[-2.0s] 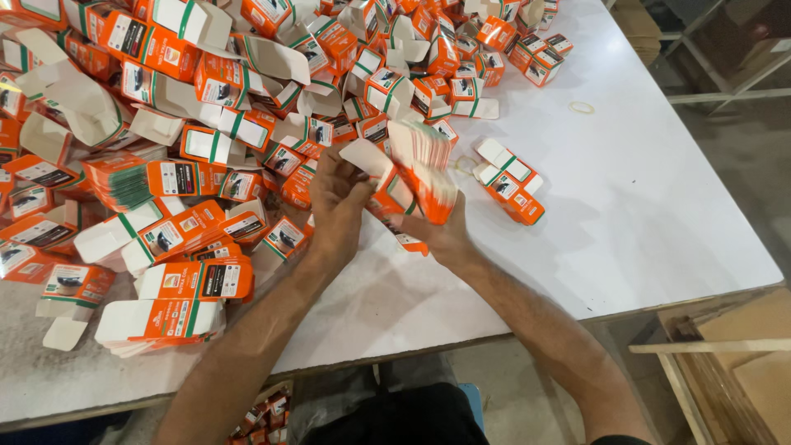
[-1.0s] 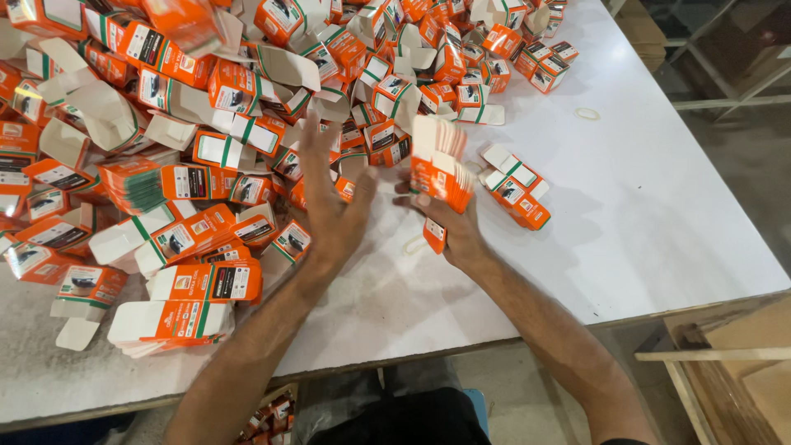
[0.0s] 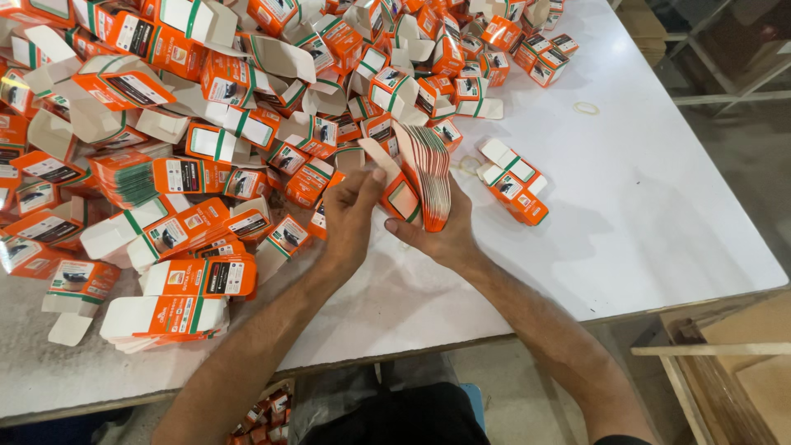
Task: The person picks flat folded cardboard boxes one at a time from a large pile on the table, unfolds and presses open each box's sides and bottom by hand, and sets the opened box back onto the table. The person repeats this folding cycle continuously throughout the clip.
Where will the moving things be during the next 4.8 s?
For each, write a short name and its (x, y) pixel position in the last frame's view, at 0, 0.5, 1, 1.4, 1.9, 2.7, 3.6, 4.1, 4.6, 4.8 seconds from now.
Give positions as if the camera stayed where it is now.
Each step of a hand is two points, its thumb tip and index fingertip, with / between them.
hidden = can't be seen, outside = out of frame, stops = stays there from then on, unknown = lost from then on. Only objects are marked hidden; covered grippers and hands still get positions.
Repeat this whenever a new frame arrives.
stack of flat orange cartons: (429, 176) (443, 168) (440, 173) (428, 179) (436, 172) (445, 166) (439, 168) (439, 165) (435, 176) (439, 172)
orange and white carton: (395, 192) (416, 204) (409, 186) (270, 157) (42, 109) stops
left hand: (382, 167)/(394, 175) (398, 187)/(397, 176) (405, 188)/(394, 186) (398, 186)/(390, 142) (400, 192)/(400, 159) (396, 183)/(398, 169) (379, 165)/(355, 118) (395, 182)/(389, 153) (384, 167)/(381, 155) (385, 169)/(384, 154)
right hand: (391, 223)/(411, 163) (422, 202)/(413, 165) (400, 211)/(425, 159) (420, 206)/(402, 169) (414, 213)/(410, 170) (423, 199)/(415, 162) (424, 198)/(414, 161) (428, 199)/(407, 171) (393, 223)/(414, 169) (410, 212)/(417, 161)

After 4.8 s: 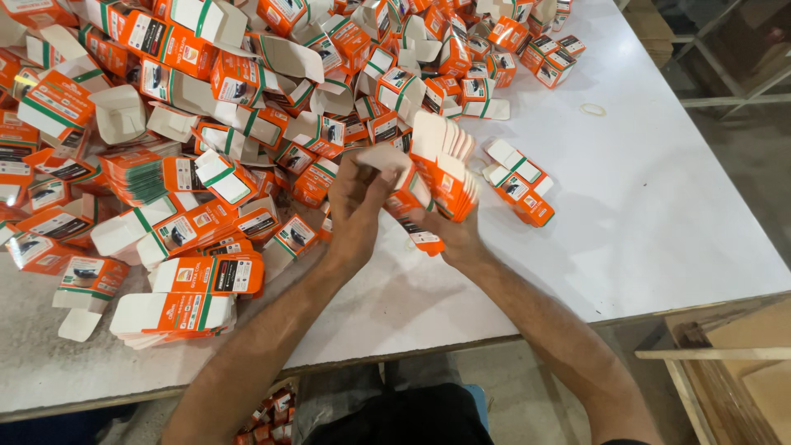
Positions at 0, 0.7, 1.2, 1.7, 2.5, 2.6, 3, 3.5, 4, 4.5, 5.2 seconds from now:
stack of flat orange cartons: (445, 173) (456, 170) (430, 187) (445, 171) (446, 172) (447, 172) (455, 172) (438, 181) (445, 172) stops
orange and white carton: (408, 198) (413, 183) (39, 40) (39, 40) (39, 40) (39, 40) hidden hidden hidden hidden hidden
orange and white carton: hidden hidden hidden (418, 206) (413, 204) (415, 204) (356, 141) hidden hidden hidden hidden
orange and white carton: hidden hidden hidden hidden hidden hidden hidden (424, 203) (410, 184) (419, 206) (413, 187)
left hand: (391, 169)/(390, 155) (400, 180)/(390, 178) (410, 188)/(401, 162) (400, 186)/(387, 153) (389, 176)/(386, 173) (387, 176)/(391, 175) (340, 148)/(331, 144) (404, 189)/(395, 187) (401, 181)/(400, 199) (402, 190)/(396, 174) (400, 181)/(383, 187)
right hand: (416, 213)/(423, 161) (409, 212)/(435, 161) (417, 215)/(401, 182) (409, 205)/(412, 172) (416, 205)/(409, 170) (418, 201)/(409, 172) (410, 207)/(426, 160) (426, 202)/(397, 182) (402, 211)/(410, 172) (424, 201)/(417, 168) (411, 209)/(421, 164)

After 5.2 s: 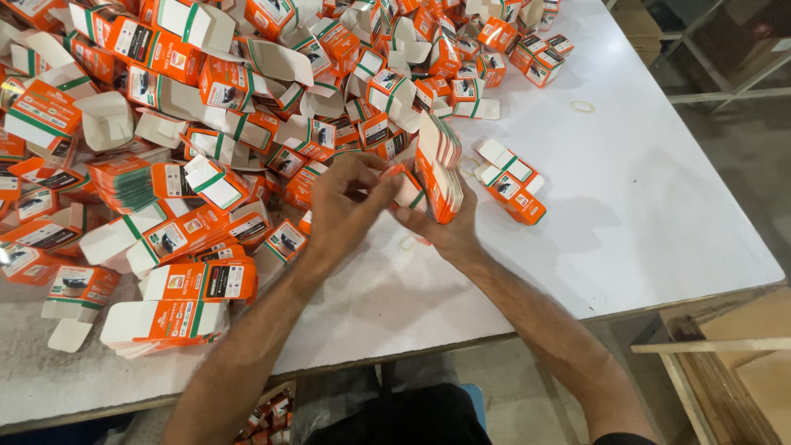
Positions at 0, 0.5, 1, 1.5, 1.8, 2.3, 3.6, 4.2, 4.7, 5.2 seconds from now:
stack of flat orange cartons: (439, 171) (426, 192) (441, 173) (435, 174) (436, 173) (444, 170) (431, 180) (444, 168) (426, 185) (433, 178)
orange and white carton: hidden hidden (413, 204) (399, 194) (406, 205) (334, 124) hidden hidden hidden hidden
orange and white carton: hidden hidden hidden hidden hidden hidden (396, 192) (413, 199) (291, 153) (92, 79)
left hand: (393, 182)/(376, 189) (402, 193)/(400, 174) (398, 195)/(392, 164) (383, 185)/(379, 164) (380, 176)/(382, 173) (331, 148)/(317, 140) (383, 179)/(375, 157) (398, 192)/(393, 188) (381, 174)/(372, 139) (399, 194)/(395, 156)
right hand: (404, 211)/(413, 165) (408, 223)/(392, 187) (408, 207)/(407, 177) (398, 216)/(399, 172) (411, 205)/(401, 171) (404, 210)/(423, 157) (391, 221)/(400, 173) (410, 199)/(409, 169) (412, 208)/(394, 179) (410, 204)/(402, 179)

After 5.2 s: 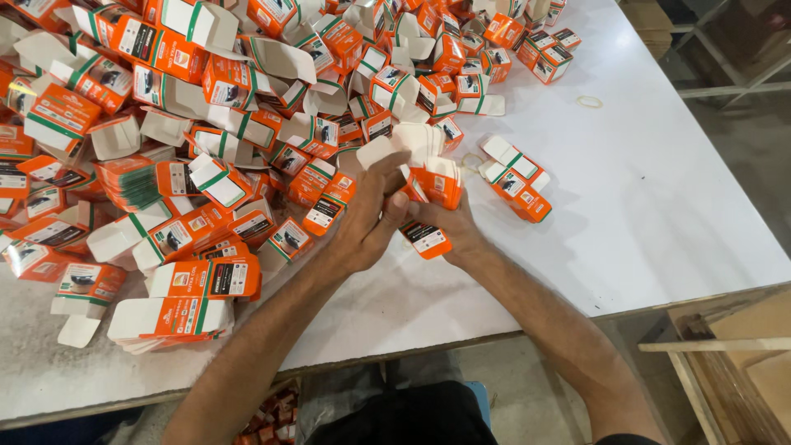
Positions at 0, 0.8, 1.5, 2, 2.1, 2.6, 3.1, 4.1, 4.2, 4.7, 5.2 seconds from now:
orange and white carton: (414, 208) (418, 205) (225, 20) hidden hidden hidden hidden hidden hidden hidden hidden
orange and white carton: hidden hidden hidden (425, 198) (418, 203) (404, 194) (412, 203) hidden hidden hidden hidden
orange and white carton: hidden hidden hidden hidden hidden hidden hidden (427, 200) (423, 197) (402, 191) (412, 204)
left hand: (403, 191)/(398, 154) (398, 189)/(396, 178) (330, 144)/(303, 114) (395, 184)/(387, 178) (397, 186)/(393, 166) (386, 169)/(385, 160) (393, 177)/(391, 171) (394, 192)/(389, 182) (397, 184)/(386, 168) (387, 169)/(396, 171) (389, 176)/(388, 167)
right hand: (413, 201)/(405, 176) (417, 199)/(412, 167) (412, 194)/(409, 155) (435, 193)/(402, 178) (425, 200)/(410, 170) (395, 221)/(412, 168) (416, 200)/(410, 169) (433, 189)/(400, 173) (433, 195)/(403, 175) (395, 219)/(410, 167) (414, 203)/(410, 167)

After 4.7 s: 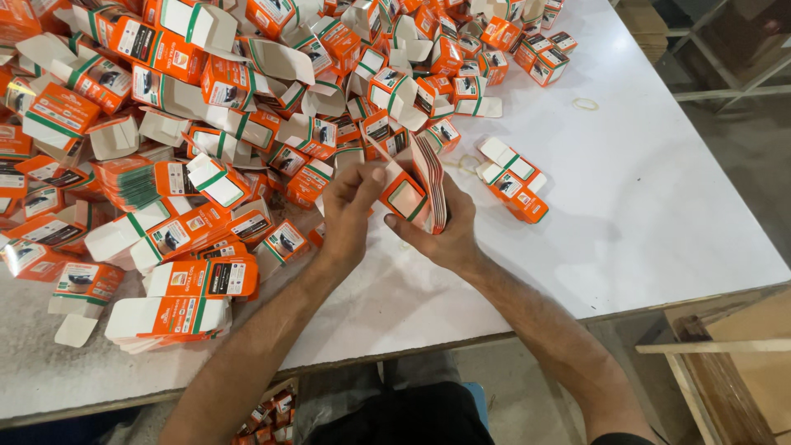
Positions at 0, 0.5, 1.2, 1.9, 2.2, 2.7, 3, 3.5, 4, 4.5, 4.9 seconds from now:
stack of flat orange cartons: (429, 182) (439, 173) (430, 177) (440, 171) (423, 184) (436, 173) (442, 170) (429, 191) (435, 179) (422, 185) (436, 173)
orange and white carton: (400, 192) (410, 205) hidden hidden hidden hidden hidden hidden hidden hidden hidden
orange and white carton: hidden hidden hidden (415, 204) (402, 196) (409, 205) (417, 192) hidden hidden hidden hidden
left hand: (385, 170)/(394, 172) (387, 177)/(386, 168) (377, 167)/(352, 123) (399, 189)/(384, 153) (387, 171)/(391, 172) (389, 180)/(386, 171) (403, 192)/(394, 189) (400, 191)/(401, 158) (400, 193)/(399, 160) (389, 185)/(376, 160) (390, 180)/(391, 177)
right hand: (393, 220)/(408, 169) (411, 204)/(408, 168) (419, 197)/(401, 170) (407, 204)/(409, 173) (393, 224)/(409, 163) (410, 205)/(404, 171) (402, 195)/(410, 173) (416, 201)/(395, 179) (407, 207)/(404, 184) (392, 227)/(401, 170) (412, 206)/(403, 175)

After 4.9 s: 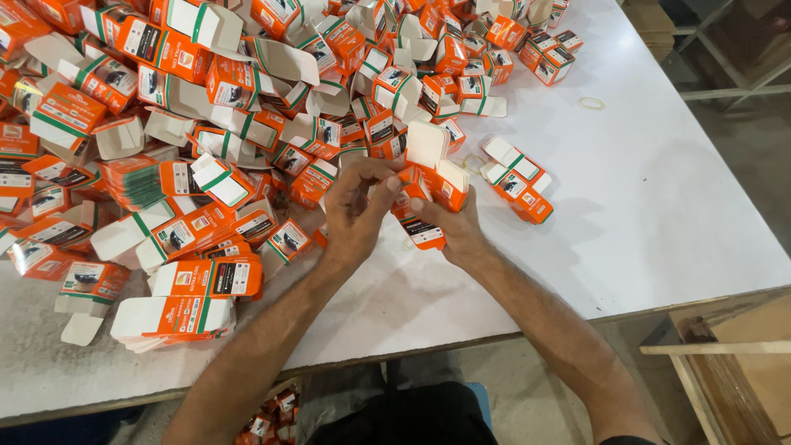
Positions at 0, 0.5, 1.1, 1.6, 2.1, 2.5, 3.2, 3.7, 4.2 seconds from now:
stack of flat orange cartons: (440, 173) (443, 172) (451, 167) (436, 179) (445, 172) (449, 169) (431, 201) (443, 175) (435, 185)
orange and white carton: (414, 204) (226, 14) hidden hidden hidden hidden hidden hidden hidden
orange and white carton: hidden hidden (425, 189) (407, 185) (411, 201) (419, 198) hidden hidden hidden
orange and white carton: hidden hidden hidden hidden hidden hidden hidden (416, 204) (407, 189)
left hand: (393, 180)/(394, 176) (317, 144)/(289, 105) (387, 175)/(376, 173) (392, 164)/(400, 198) (393, 179)/(389, 165) (399, 186)/(404, 184) (401, 200)/(407, 191) (395, 186)/(381, 160) (391, 179)/(387, 156)
right hand: (416, 206)/(407, 174) (406, 209)/(426, 146) (449, 177)/(410, 165) (398, 213)/(404, 178) (414, 202)/(415, 162) (413, 196)/(419, 163) (408, 205)/(393, 201) (415, 203)/(411, 180) (398, 214)/(397, 181)

